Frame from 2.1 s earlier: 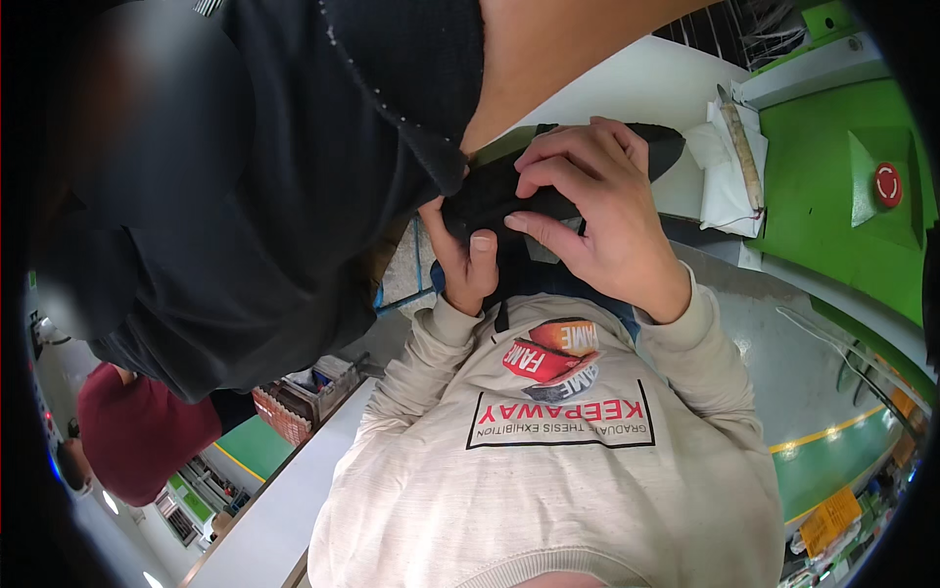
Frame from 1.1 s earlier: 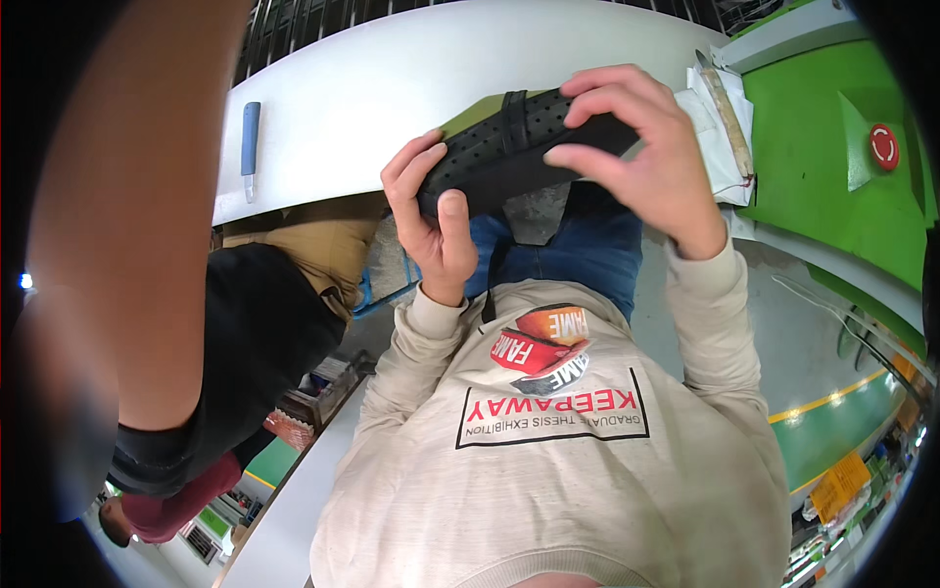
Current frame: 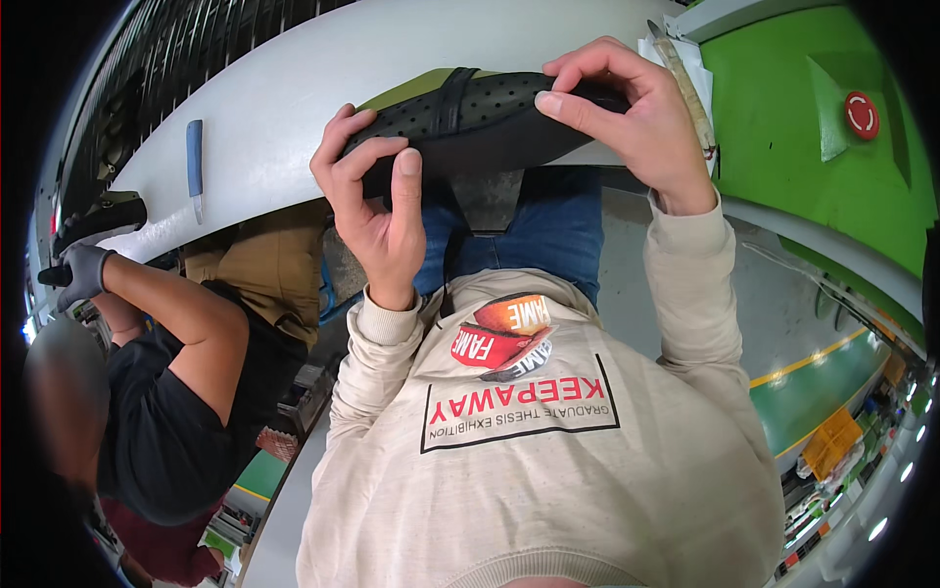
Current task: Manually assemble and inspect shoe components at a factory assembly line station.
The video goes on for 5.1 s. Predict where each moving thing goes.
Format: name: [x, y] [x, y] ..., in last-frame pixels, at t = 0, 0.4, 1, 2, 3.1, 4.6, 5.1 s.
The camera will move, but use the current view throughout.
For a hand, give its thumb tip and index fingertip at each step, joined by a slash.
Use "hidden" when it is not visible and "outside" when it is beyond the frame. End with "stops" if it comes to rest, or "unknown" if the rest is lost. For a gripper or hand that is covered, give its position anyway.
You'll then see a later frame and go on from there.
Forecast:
olive and black buckled shoe with sole: [470, 121] [456, 125] [451, 127] [527, 103] [513, 108] [489, 107] [446, 156]
left hand: [408, 151]/[399, 138] [438, 150]/[407, 142] [438, 144]/[370, 116] [480, 162]/[470, 91] [483, 146]/[469, 99] [364, 173]/[423, 143] [262, 318]/[347, 173]
right hand: [548, 110]/[559, 92] [509, 143]/[518, 115] [496, 131]/[489, 70] [589, 126]/[591, 80] [534, 128]/[549, 81] [605, 9]/[583, 20] [640, 122]/[606, 10]

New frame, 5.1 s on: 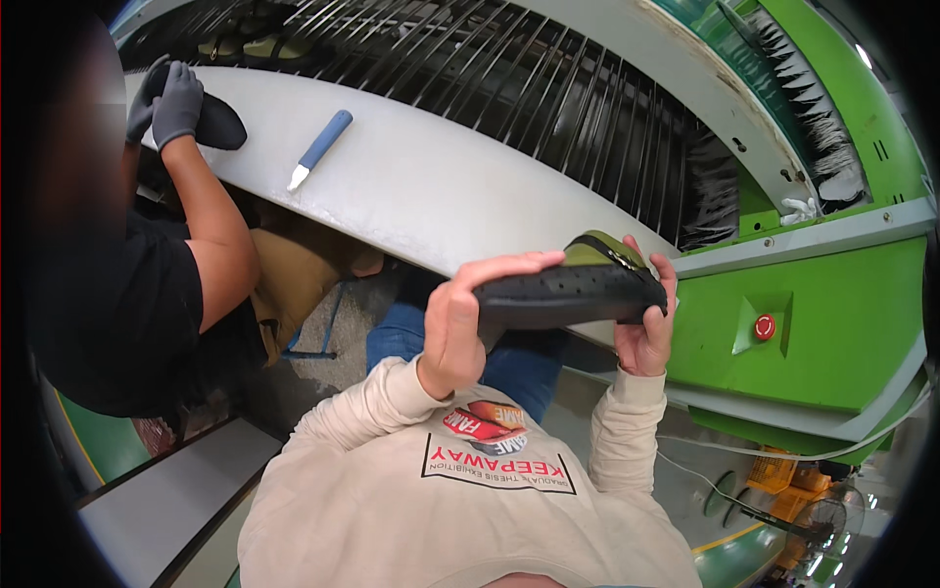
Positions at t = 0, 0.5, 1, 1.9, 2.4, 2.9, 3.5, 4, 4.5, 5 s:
olive and black buckled shoe with sole: [576, 287] [570, 297] outside hidden hidden outside stops
olive and black buckled shoe upper: hidden hidden hidden hidden hidden hidden hidden hidden [641, 175] [553, 201]
black rubber outsole: hidden hidden hidden hidden hidden hidden [708, 27] [731, 29] [731, 34] [738, 31]
left hand: [449, 297]/[533, 261] [372, 373]/[559, 260] [462, 136]/[481, 116] [485, 203]/[480, 198] [470, 204]/[466, 200] [485, 199]/[477, 197] [585, 191]/[584, 182] [679, 227]/[687, 207] [629, 170]/[615, 156] [558, 205]/[560, 158]
right hand: [654, 312]/[653, 249] [679, 333]/[695, 248] unknown

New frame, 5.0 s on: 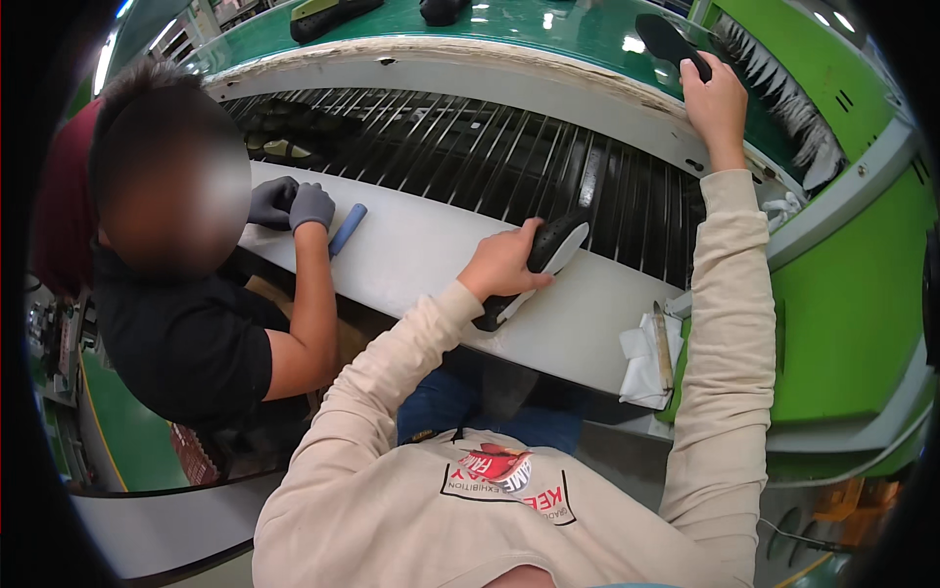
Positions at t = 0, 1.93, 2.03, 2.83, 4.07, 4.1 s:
olive and black buckled shoe upper: [540, 265] [528, 274] [530, 273] [531, 276] [551, 314] [551, 314]
black rubber outsole: [671, 46] [536, 342] [537, 340] [539, 340] [551, 354] [552, 354]
left hand: [545, 268]/[541, 225] [538, 292]/[554, 257] [539, 289]/[555, 256] [542, 292]/[558, 261] [543, 331]/[576, 296] [543, 332]/[576, 295]
right hand: [686, 59]/[693, 52] [540, 370]/[536, 361] [541, 367]/[537, 360] [543, 372]/[538, 358] [569, 331]/[579, 341] [569, 331]/[579, 342]

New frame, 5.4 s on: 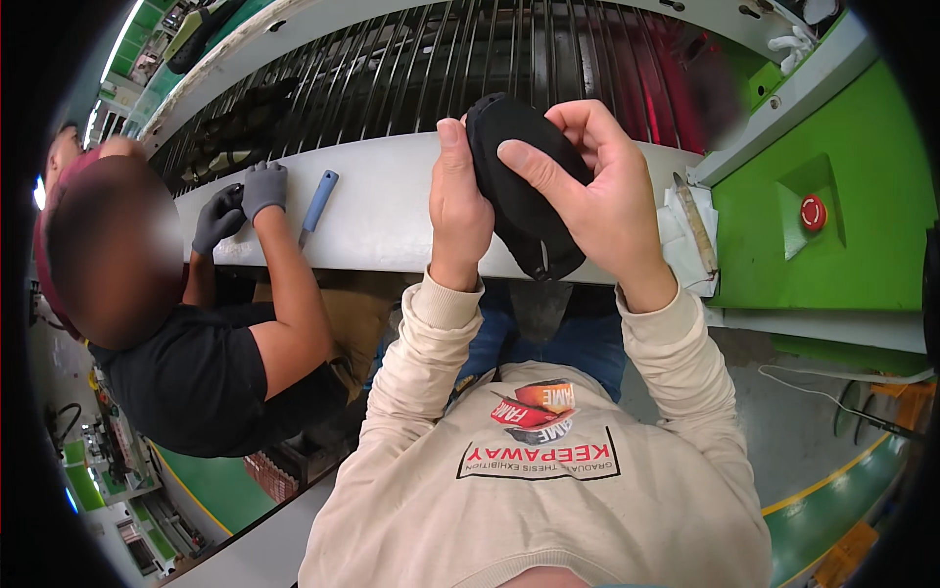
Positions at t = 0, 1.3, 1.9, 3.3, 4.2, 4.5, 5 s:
olive and black buckled shoe upper: [492, 115] [461, 240] [461, 239] [532, 211] [488, 194] [448, 169] [423, 150]
black rubber outsole: [532, 191] [469, 280] [467, 277] [629, 270] [587, 248] [523, 209] [486, 179]
left hand: [430, 122]/[518, 113] [432, 270]/[442, 212] [425, 255]/[435, 225] [580, 220]/[500, 121] [521, 207]/[455, 123] [376, 161]/[423, 104] [363, 147]/[416, 101]
right hand: [505, 152]/[537, 127] [495, 267]/[515, 256] [483, 260]/[509, 259] [573, 288]/[615, 215] [523, 261]/[576, 201] [482, 238]/[529, 160] [458, 215]/[495, 146]

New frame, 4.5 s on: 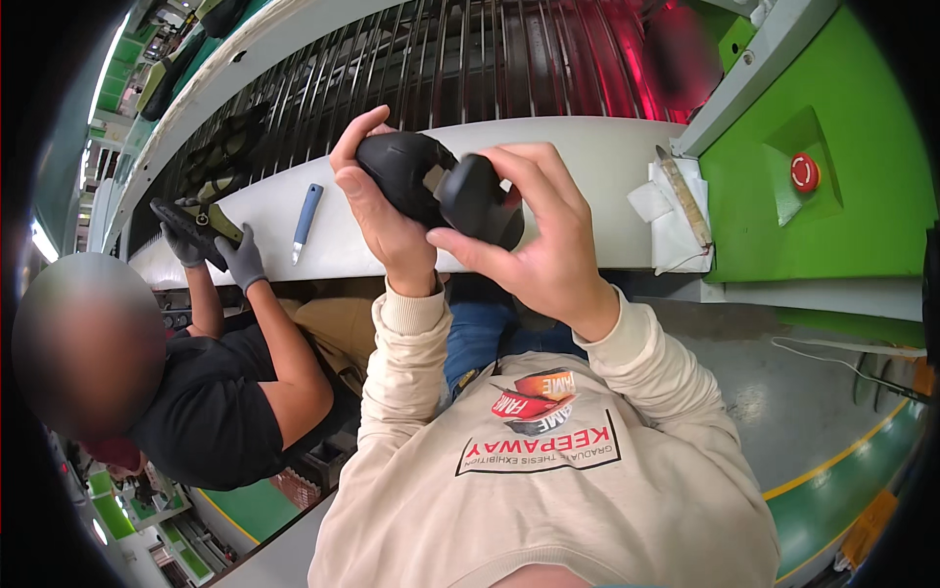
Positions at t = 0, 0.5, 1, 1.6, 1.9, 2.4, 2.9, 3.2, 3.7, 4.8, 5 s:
olive and black buckled shoe upper: [404, 173] [381, 157] [386, 157] [443, 250] [470, 264] [477, 271] [486, 268] [468, 235] [475, 222] stops
black rubber outsole: [482, 203] [445, 177] [450, 181] [502, 264] [507, 284] [510, 301] [510, 309] [477, 267] [493, 253] [491, 254] [485, 256]
left hand: [328, 178]/[375, 112] [321, 164]/[371, 110] [329, 161]/[378, 112] [456, 261]/[429, 226] [463, 297]/[448, 256] [471, 308]/[450, 269] [472, 306]/[448, 270] [428, 268]/[415, 248] [409, 262]/[414, 252] [415, 258]/[417, 247] [419, 256]/[422, 245]
right hand: [446, 237]/[480, 153] [423, 216]/[448, 143] [434, 219]/[452, 145] [486, 287]/[469, 233] [503, 319]/[474, 270] [504, 316]/[498, 277] [500, 295]/[512, 253] [513, 257]/[525, 223] [550, 225]/[549, 205] [536, 222]/[539, 208] [521, 232]/[523, 213]

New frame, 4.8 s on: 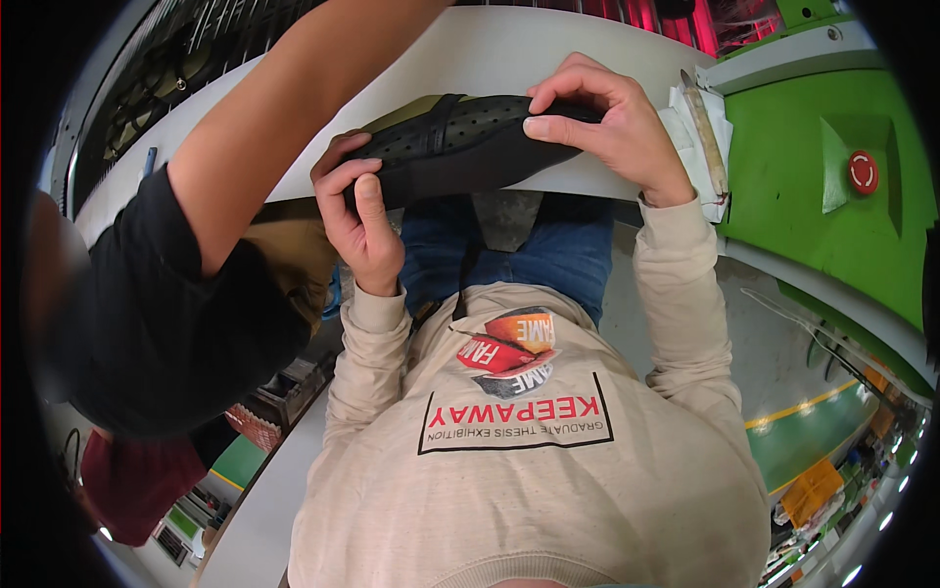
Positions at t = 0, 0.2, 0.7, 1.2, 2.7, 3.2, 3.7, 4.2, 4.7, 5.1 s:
olive and black buckled shoe upper: [452, 125] [447, 127] [433, 125] [431, 130] [441, 107] [492, 106] [490, 120] [507, 106] [505, 103] [513, 104]
black rubber outsole: [470, 169] [463, 172] [444, 168] [447, 171] [469, 151] [506, 142] [496, 160] [516, 142] [511, 141] [519, 139]
left hand: [368, 174]/[371, 159] [374, 171]/[378, 156] [403, 158]/[393, 145] [438, 174]/[416, 150] [402, 129]/[357, 92] [474, 177]/[445, 123] [473, 176]/[451, 133] [491, 155]/[466, 126] [492, 150]/[461, 130] [488, 155]/[450, 123]
right hand: [532, 133]/[538, 116] [514, 144]/[518, 121] [483, 159]/[492, 130] [469, 170]/[480, 148] [493, 130]/[485, 83] [519, 135]/[555, 48] [521, 152]/[553, 128] [540, 143]/[558, 119] [537, 130]/[561, 102] [556, 132]/[586, 106]

